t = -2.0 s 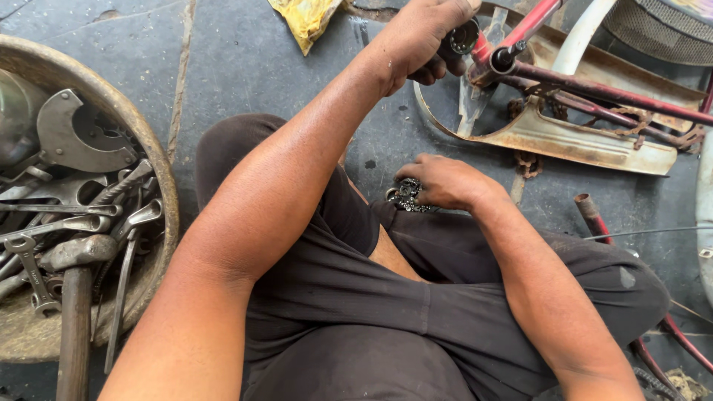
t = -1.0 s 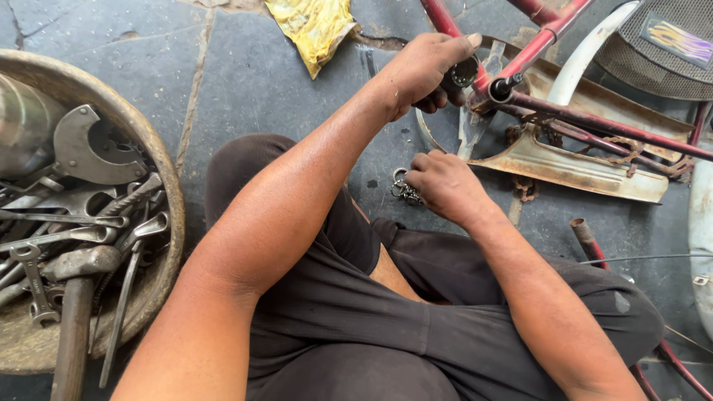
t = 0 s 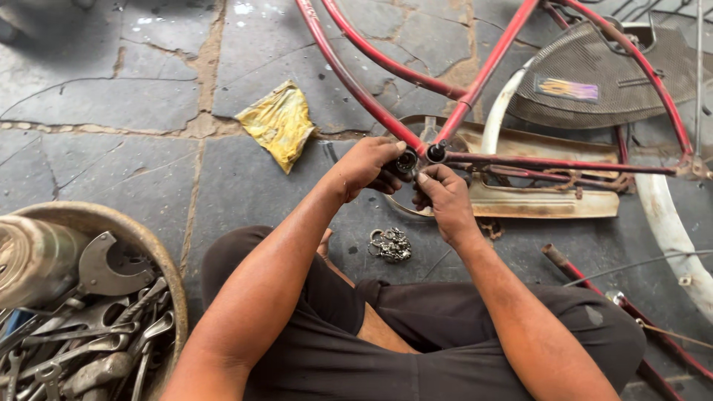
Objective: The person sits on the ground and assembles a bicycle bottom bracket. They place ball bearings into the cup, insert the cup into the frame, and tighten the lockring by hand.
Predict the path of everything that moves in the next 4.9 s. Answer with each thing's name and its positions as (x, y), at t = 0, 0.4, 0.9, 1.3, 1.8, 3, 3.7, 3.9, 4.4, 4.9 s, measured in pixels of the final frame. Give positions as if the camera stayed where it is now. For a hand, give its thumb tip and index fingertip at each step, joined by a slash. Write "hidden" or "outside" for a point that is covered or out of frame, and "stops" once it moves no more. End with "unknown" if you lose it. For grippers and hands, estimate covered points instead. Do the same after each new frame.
left hand: (399, 144)/(405, 158) (413, 168)/(400, 175) (414, 169)/(405, 179) (402, 145)/(402, 154) (404, 126)/(412, 145) (408, 127)/(413, 149) (408, 127)/(412, 148) (408, 128)/(411, 150) (410, 125)/(413, 151) (407, 130)/(413, 146)
right hand: (421, 177)/(418, 180) (413, 178)/(413, 184) (415, 181)/(414, 184) (418, 202)/(416, 197) (411, 237)/(412, 231) (399, 236)/(406, 235) (407, 228)/(404, 222) (407, 233)/(403, 226) (404, 234)/(407, 229) (421, 214)/(413, 207)

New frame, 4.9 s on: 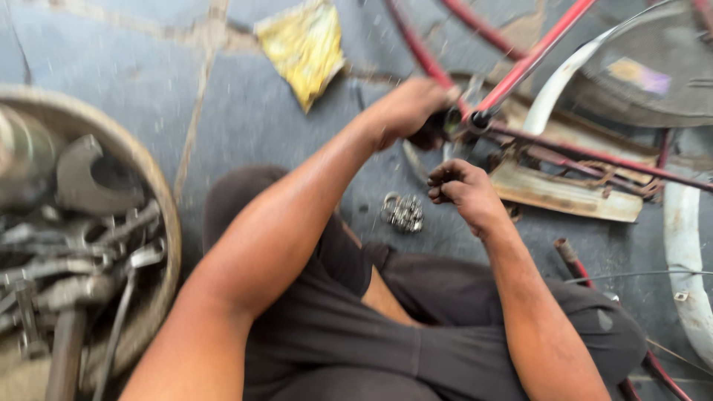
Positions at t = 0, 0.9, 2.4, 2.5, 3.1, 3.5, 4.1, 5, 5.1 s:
black cylindrical bearing cup: (447, 123) (457, 133) (428, 88) (439, 84) (460, 81) (444, 88) (436, 89) (430, 83) (426, 79)
left hand: (456, 89)/(456, 109) (455, 126)/(453, 133) (427, 64)/(433, 67) (435, 68)/(438, 79) (460, 62)/(458, 81) (457, 65)/(452, 80) (442, 64)/(436, 83) (439, 64)/(437, 74) (435, 56)/(437, 62)
right hand: (441, 185)/(434, 175) (455, 135)/(453, 126) (463, 165)/(460, 158) (444, 189)/(447, 182) (404, 212)/(400, 204) (397, 212)/(398, 209) (385, 199)/(389, 195) (402, 177)/(396, 173) (411, 170)/(409, 159)

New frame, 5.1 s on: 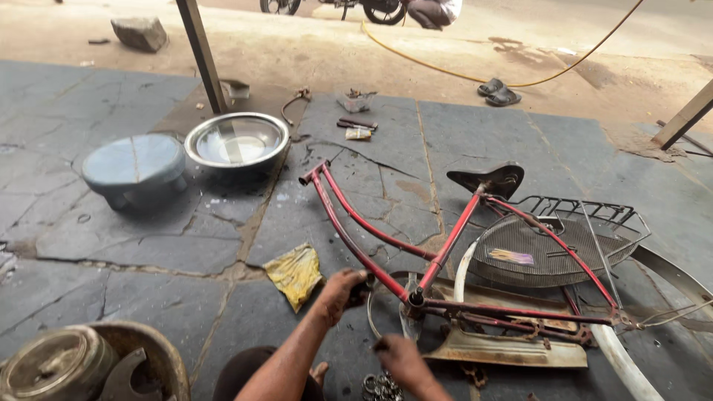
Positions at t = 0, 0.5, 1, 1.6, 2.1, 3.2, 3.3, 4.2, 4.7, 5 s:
black cylindrical bearing cup: (365, 283) (359, 271) (360, 267) (387, 294) (399, 306) (370, 278) (364, 275) (377, 271) (371, 268) (367, 269)
left hand: (366, 269)/(370, 272) (354, 263)/(359, 264) (353, 260)/(360, 261) (376, 287)/(387, 289) (395, 306)/(398, 303) (364, 288)/(374, 264) (354, 275)/(366, 259) (372, 262)/(376, 267) (368, 256)/(372, 264) (364, 258)/(367, 267)
right hand: (376, 353)/(373, 345) (406, 321)/(402, 318) (412, 317)/(407, 312) (422, 314)/(418, 306) (408, 316)/(403, 319) (434, 329)/(418, 310) (432, 326)/(430, 326) (402, 387)/(406, 385) (393, 375)/(394, 373) (384, 364)/(386, 361)

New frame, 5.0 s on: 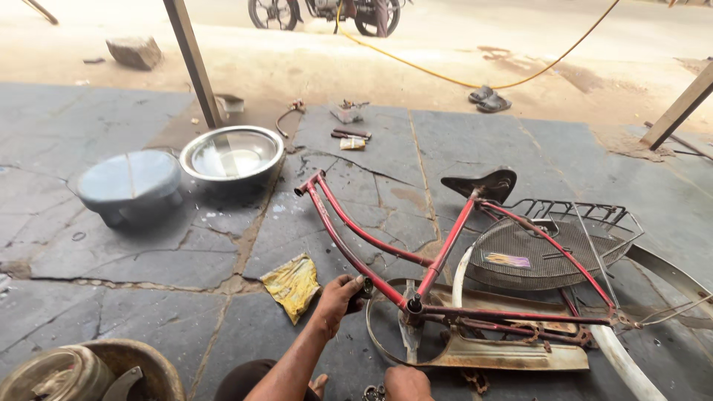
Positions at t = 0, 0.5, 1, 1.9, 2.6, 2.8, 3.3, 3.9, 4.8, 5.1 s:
black cylindrical bearing cup: (365, 285) (362, 286) (365, 287) (365, 289) (365, 288) (367, 290) (384, 307) (400, 328) (393, 316) (393, 310)
left hand: (363, 274)/(366, 282) (362, 272)/(365, 281) (364, 274)/(366, 283) (364, 277)/(366, 284) (360, 277)/(366, 281) (361, 278)/(369, 279) (380, 301)/(385, 304) (398, 329)/(398, 328) (387, 308)/(394, 309) (386, 306)/(392, 306)
right hand: (386, 382)/(388, 378) (389, 375)/(391, 375) (392, 388)/(394, 389) (399, 390)/(397, 388) (392, 377)/(390, 377) (394, 357)/(387, 349) (405, 333)/(403, 336) (405, 334)/(406, 337) (399, 337)/(402, 317) (392, 337)/(398, 314)

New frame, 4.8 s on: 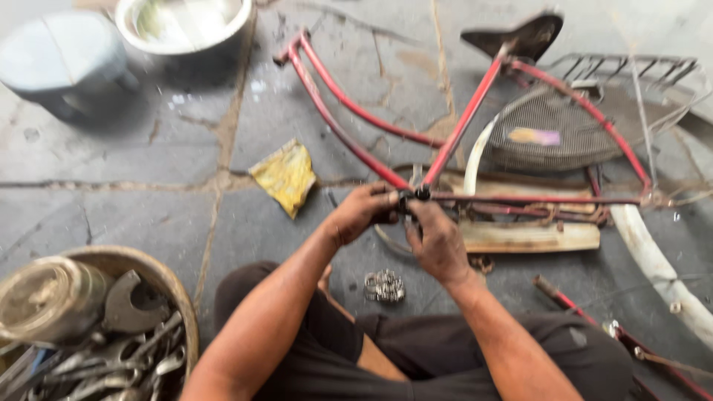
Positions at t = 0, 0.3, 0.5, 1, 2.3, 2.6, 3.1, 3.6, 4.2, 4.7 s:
black cylindrical bearing cup: (400, 202) (399, 195) (398, 192) (398, 192) (415, 202) (417, 200) (414, 201) (417, 196) (398, 200) (391, 178)
left hand: (393, 194)/(401, 194) (392, 192)/(398, 191) (391, 190)/(396, 192) (392, 189)/(396, 191) (400, 191)/(411, 195) (402, 190)/(414, 194) (399, 190)/(412, 195) (400, 188)/(411, 190) (392, 190)/(398, 194) (388, 175)/(393, 174)
right hand: (407, 225)/(410, 205) (398, 224)/(406, 201) (398, 228)/(404, 202) (396, 228)/(405, 197) (424, 213)/(430, 195) (420, 213)/(434, 193) (417, 213)/(435, 196) (418, 211)/(431, 186) (415, 217)/(422, 189) (417, 207)/(424, 185)

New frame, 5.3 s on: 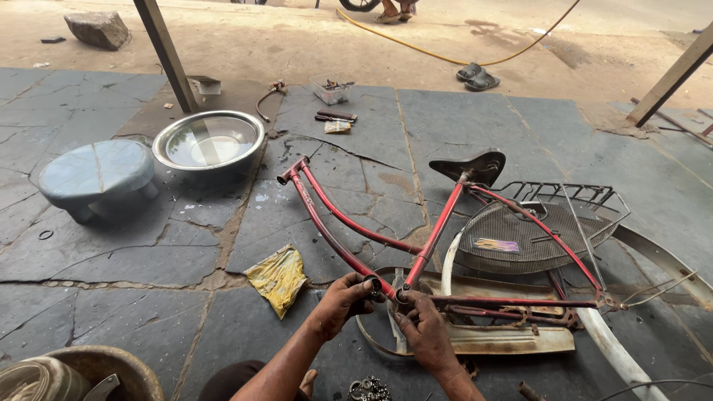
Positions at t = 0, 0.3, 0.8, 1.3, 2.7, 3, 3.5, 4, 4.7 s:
black cylindrical bearing cup: (372, 286) (368, 285) (375, 287) (391, 303) (366, 272) (372, 274) (371, 282) (389, 302) (389, 306)
left hand: (368, 281)/(374, 281) (365, 277)/(371, 281) (364, 279)/(375, 281) (375, 292)/(390, 297) (356, 264)/(364, 273) (361, 266)/(370, 276) (363, 268)/(369, 276) (382, 297)/(387, 300) (381, 300)/(389, 302)
right hand: (396, 315)/(400, 294) (398, 312)/(403, 294) (397, 313)/(401, 296) (409, 317)/(408, 301) (400, 387)/(395, 383) (396, 399)/(397, 395) (395, 392)/(398, 389) (401, 318)/(399, 322) (401, 319)/(396, 318)

